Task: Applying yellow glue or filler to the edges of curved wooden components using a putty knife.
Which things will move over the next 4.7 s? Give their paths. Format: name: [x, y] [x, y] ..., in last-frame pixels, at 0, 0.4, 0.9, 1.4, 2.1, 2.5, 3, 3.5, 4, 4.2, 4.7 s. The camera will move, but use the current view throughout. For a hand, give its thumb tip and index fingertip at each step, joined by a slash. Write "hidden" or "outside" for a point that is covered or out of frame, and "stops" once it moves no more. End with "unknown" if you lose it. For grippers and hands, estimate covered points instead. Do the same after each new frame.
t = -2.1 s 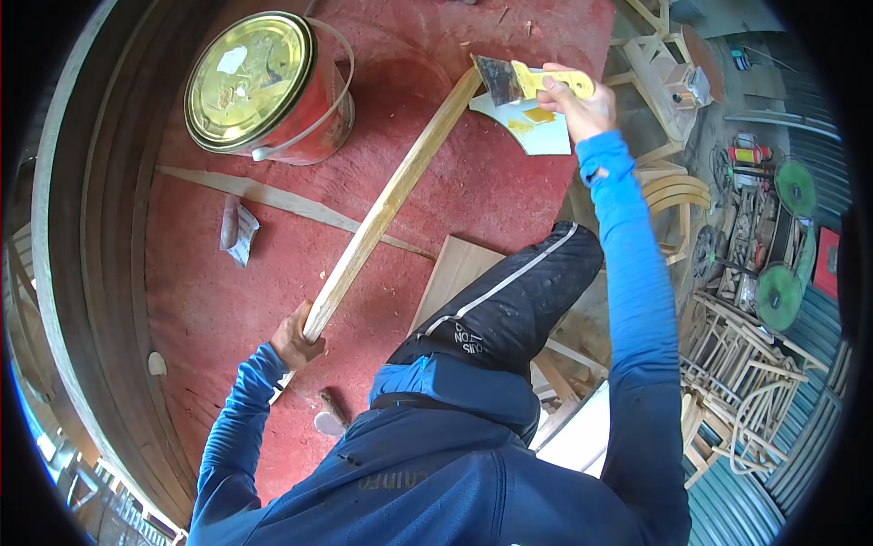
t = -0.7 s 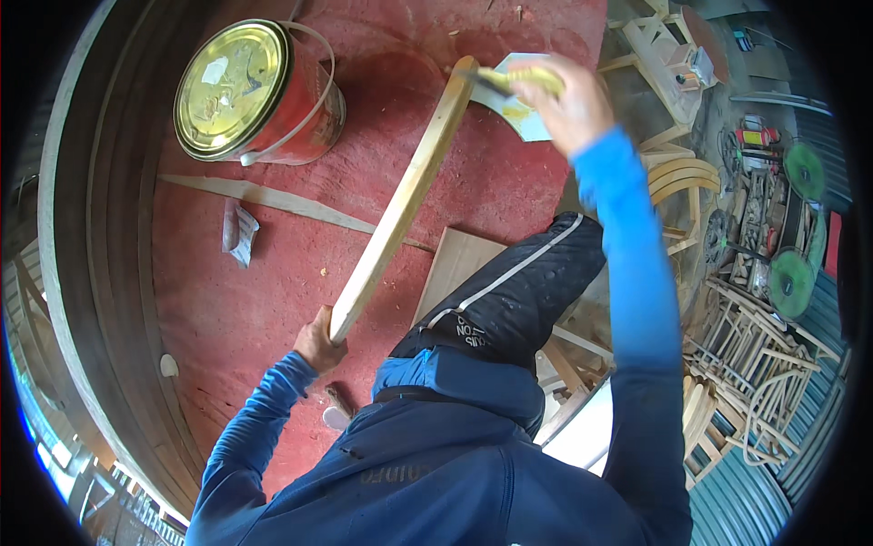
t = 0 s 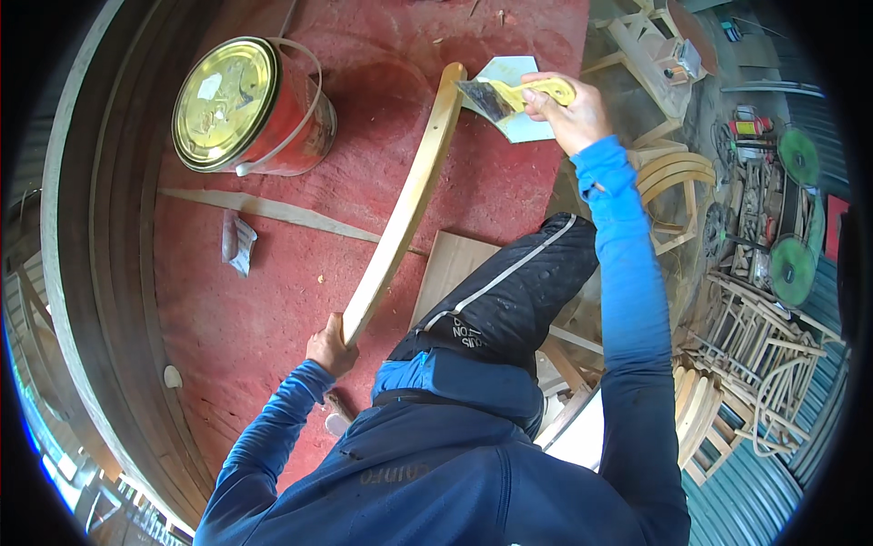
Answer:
curved laminated wooden strip: [406, 214] [403, 214] [419, 217] [418, 205] [409, 209] [412, 187] [392, 183] [416, 151] [424, 150] [434, 150] [434, 147]
yellow-handled putty knife: [513, 97] [492, 137] [522, 75] [531, 155] [541, 58] [576, 133] [522, 230] [515, 208] [484, 178] [493, 180] [470, 181]
left hand: [351, 343]/[342, 320] [349, 345]/[341, 324] [363, 342]/[351, 324] [365, 330]/[352, 311] [352, 341]/[340, 322] [395, 274]/[384, 247] [351, 339]/[340, 316] [365, 303]/[357, 286] [359, 303]/[359, 293] [367, 313]/[366, 299] [363, 319]/[363, 301]
right hand: [526, 93]/[521, 84] [516, 120]/[508, 112] [536, 43]/[543, 50] [571, 135]/[561, 134] [567, 47]/[564, 49] [623, 142]/[614, 138] [563, 247]/[558, 233] [557, 226]/[555, 211] [526, 185]/[522, 172] [533, 185]/[531, 176] [485, 227]/[476, 206]

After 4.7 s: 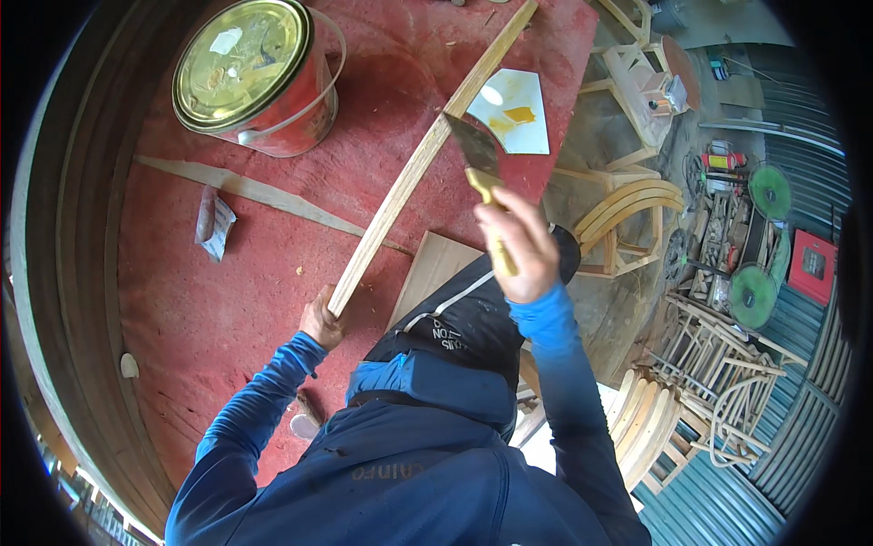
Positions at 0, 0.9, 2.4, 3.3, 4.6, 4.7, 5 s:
yellow-handled putty knife: [482, 183] [465, 217] [455, 241] [498, 197] [495, 149] [482, 161] [459, 208]
right hand: [489, 229]/[487, 208] [483, 267]/[460, 239] [477, 283]/[459, 252] [540, 201]/[533, 191] [510, 176]/[489, 156] [497, 190]/[473, 172] [470, 216]/[457, 197]

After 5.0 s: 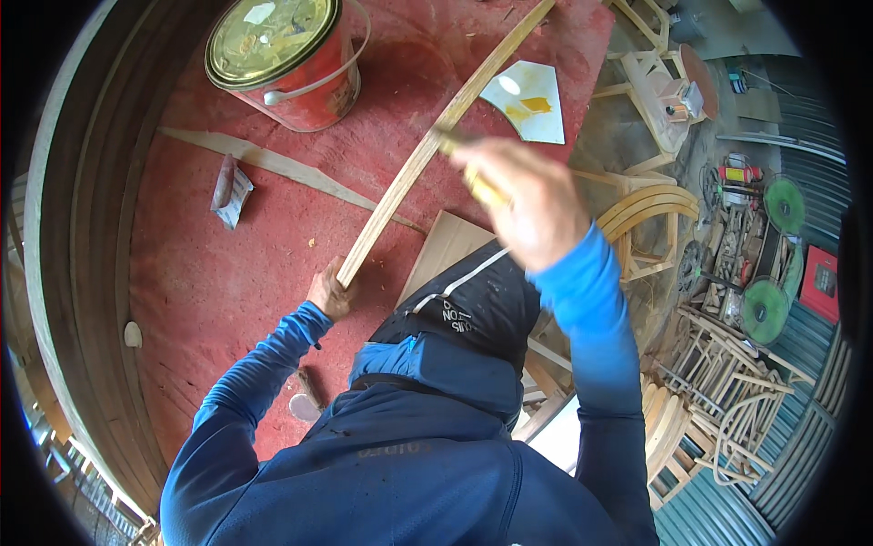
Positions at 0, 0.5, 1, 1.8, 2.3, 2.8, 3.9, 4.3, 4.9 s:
curved laminated wooden strip: [436, 134] [438, 127] [435, 129] [442, 117] [496, 145] [523, 173] [576, 190] [619, 89] [579, 112]
yellow-handled putty knife: [468, 167] [510, 107] [510, 116] [518, 210] [647, 283] [646, 307] [640, 316] [641, 316] [638, 327]
left hand: [349, 284]/[349, 269] [350, 281]/[349, 267] [353, 285]/[348, 269] [359, 269]/[358, 259] [448, 194]/[480, 207] [489, 196]/[524, 214] [576, 222]/[569, 227] [573, 60]/[627, 95] [509, 113]/[567, 158]
right hand: [479, 176]/[466, 156] [522, 140]/[508, 116] [510, 165]/[496, 139] [531, 245]/[537, 224] [645, 327]/[661, 310] [644, 345]/[661, 329] [639, 351]/[656, 336] [636, 349]/[650, 339] [631, 356]/[645, 346]

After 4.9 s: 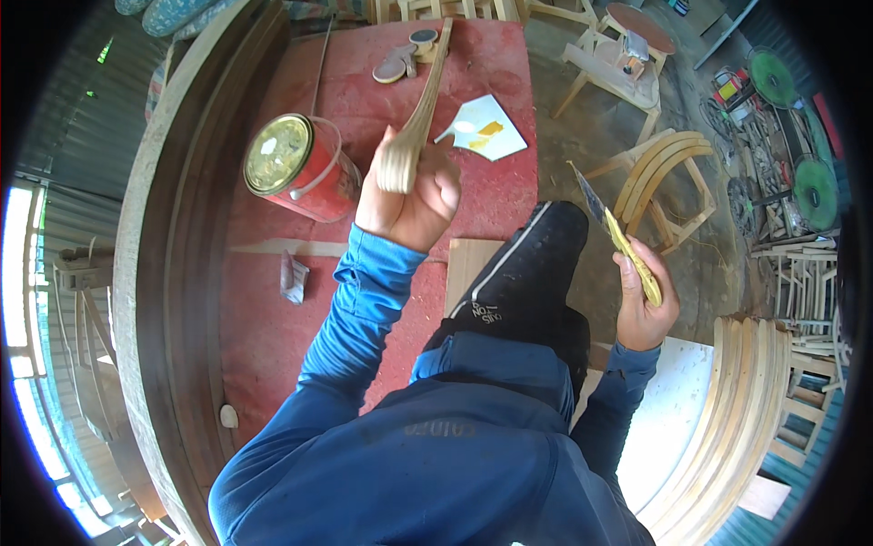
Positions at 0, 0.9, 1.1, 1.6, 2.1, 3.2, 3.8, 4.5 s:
curved laminated wooden strip: [421, 109] [428, 196] [428, 200] [421, 192] [413, 206] [419, 182] stops
yellow-handled putty knife: [615, 232] [563, 216] [553, 210] [522, 188] [494, 183] [484, 150] [489, 140] [492, 160]
left hand: [389, 134]/[432, 136] [406, 259]/[440, 262] [409, 264]/[443, 264] [402, 268]/[432, 269] [385, 310]/[408, 310] [389, 290]/[425, 296] [391, 289]/[428, 297] [395, 283]/[430, 286]
right hand: [627, 262]/[634, 245] [584, 241]/[585, 222] [573, 232]/[573, 213] [544, 210]/[543, 192] [509, 196]/[504, 182] [494, 153]/[488, 146] [499, 144]/[495, 136] [518, 148]/[512, 141]

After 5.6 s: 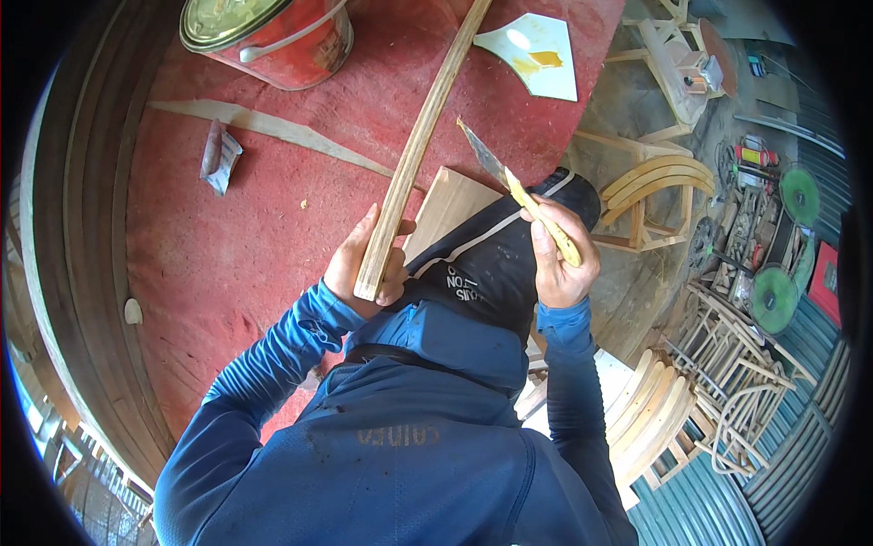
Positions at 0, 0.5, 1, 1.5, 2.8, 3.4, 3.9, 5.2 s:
yellow-handled putty knife: [517, 188] [506, 163] [488, 126] [501, 126] [505, 114] [489, 101] [570, 103] [487, 141]
left hand: [367, 209]/[415, 228] [367, 210]/[415, 229] [362, 210]/[410, 228] [362, 210]/[409, 230] [364, 211]/[406, 234] [369, 213]/[407, 232] [343, 268]/[367, 258] [355, 254]/[384, 257]
right hand: [538, 223]/[542, 207] [523, 197]/[528, 181] [496, 169]/[490, 142] [512, 172]/[500, 145] [527, 157]/[510, 135] [507, 159]/[491, 140] [580, 124]/[578, 107] [510, 177]/[507, 156]

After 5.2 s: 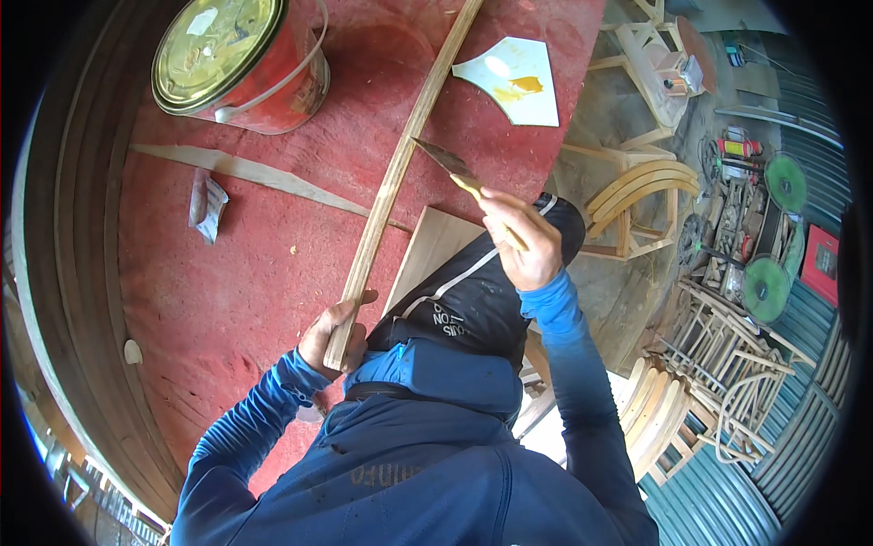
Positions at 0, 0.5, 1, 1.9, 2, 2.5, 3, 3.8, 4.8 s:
curved laminated wooden strip: [400, 161] [400, 163] [404, 162] [399, 167] [400, 164] [398, 172] [396, 175] [390, 192] [407, 93]
yellow-handled putty knife: [468, 186] [470, 188] [460, 191] [437, 225] [446, 226] [444, 228] [452, 219] [433, 279] [624, 300]
left hand: [347, 301]/[375, 299] [345, 300]/[376, 297] [353, 301]/[377, 294] [340, 289]/[377, 293] [337, 287]/[378, 293] [338, 284]/[379, 291] [338, 283]/[380, 289] [342, 278]/[382, 282] [354, 302]/[335, 285]
right hand: [493, 220]/[489, 200] [487, 235]/[477, 214] [477, 225]/[466, 206] [455, 256]/[446, 232] [468, 246]/[461, 221] [462, 267]/[454, 247] [468, 266]/[456, 244] [467, 304]/[449, 288] [623, 347]/[639, 331]

